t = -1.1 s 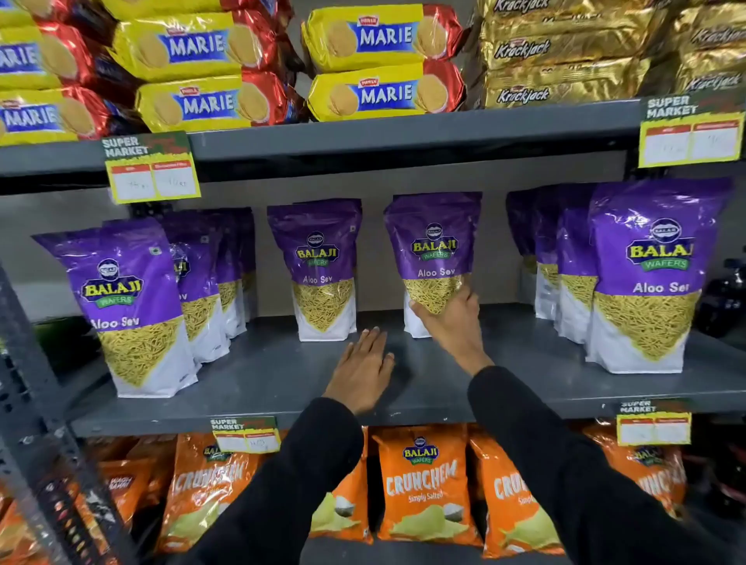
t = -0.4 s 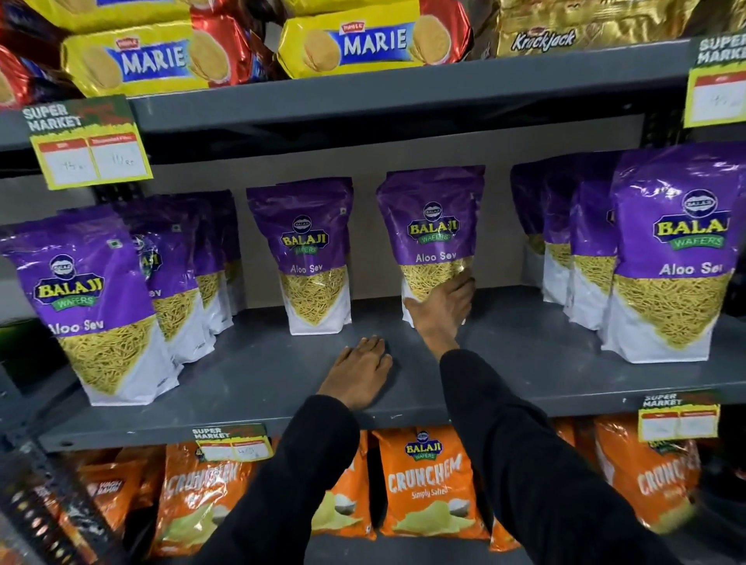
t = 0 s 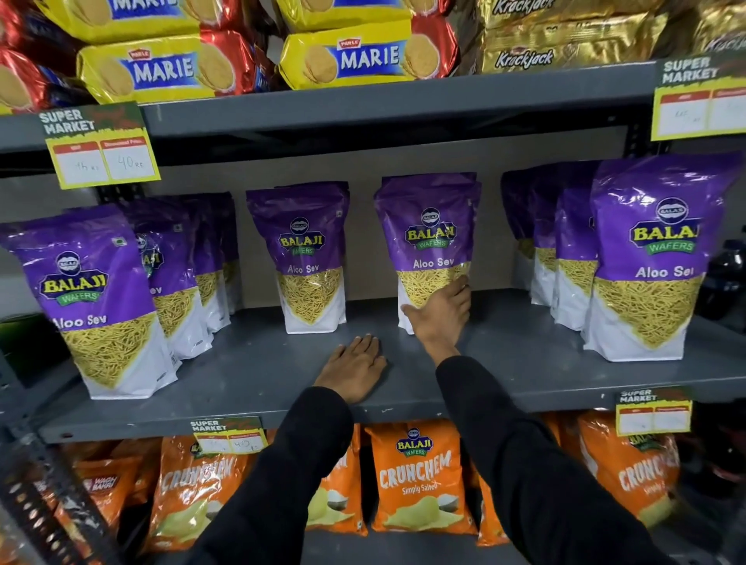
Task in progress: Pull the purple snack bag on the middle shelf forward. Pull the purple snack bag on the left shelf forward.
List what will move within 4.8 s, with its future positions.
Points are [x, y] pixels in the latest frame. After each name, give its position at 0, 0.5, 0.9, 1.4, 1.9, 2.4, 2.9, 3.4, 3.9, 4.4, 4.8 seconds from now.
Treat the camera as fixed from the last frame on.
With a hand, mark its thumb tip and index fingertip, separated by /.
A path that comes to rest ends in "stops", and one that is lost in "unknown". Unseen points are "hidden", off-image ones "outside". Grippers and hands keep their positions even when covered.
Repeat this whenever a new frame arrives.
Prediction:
purple Balaji Aloo Sev bag: [430, 255] [448, 272] [458, 276] [446, 273] stops
purple Balaji Aloo Sev bag: [305, 260] [305, 260] [305, 260] [305, 260] [305, 260] [305, 260] [307, 259] [306, 261] [295, 283] [284, 303] [282, 304]
left hand: [381, 357]/[375, 336] [382, 358]/[375, 338] [383, 358]/[377, 342] [383, 357]/[376, 339] [375, 358]/[369, 335] [251, 348]/[255, 340] [240, 359]/[245, 345] [242, 360]/[248, 342] [242, 361]/[246, 344] [241, 362]/[243, 352] [246, 366]/[247, 345]
right hand: [400, 310]/[468, 284] [416, 335]/[495, 300] [426, 339]/[504, 305] [415, 338]/[492, 303] [420, 349]/[486, 313] [282, 308]/[331, 286] [270, 306]/[339, 284] [272, 316]/[339, 289] [254, 345]/[334, 312] [238, 376]/[328, 331] [236, 387]/[328, 334]

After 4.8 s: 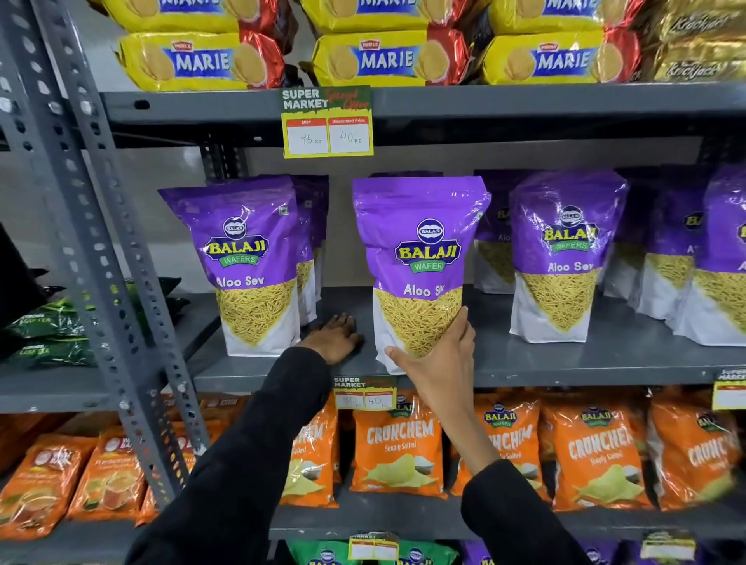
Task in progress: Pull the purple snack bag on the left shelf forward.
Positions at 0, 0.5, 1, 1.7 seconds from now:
purple Balaji Aloo Sev bag: [422, 276] [417, 268] [415, 264] [415, 263]
left hand: [360, 335]/[352, 317] [356, 341]/[355, 334] [359, 335]/[351, 318] [360, 334]/[352, 317]
right hand: [386, 347]/[464, 305] [382, 331]/[455, 301] [381, 325]/[452, 295] [382, 323]/[453, 293]

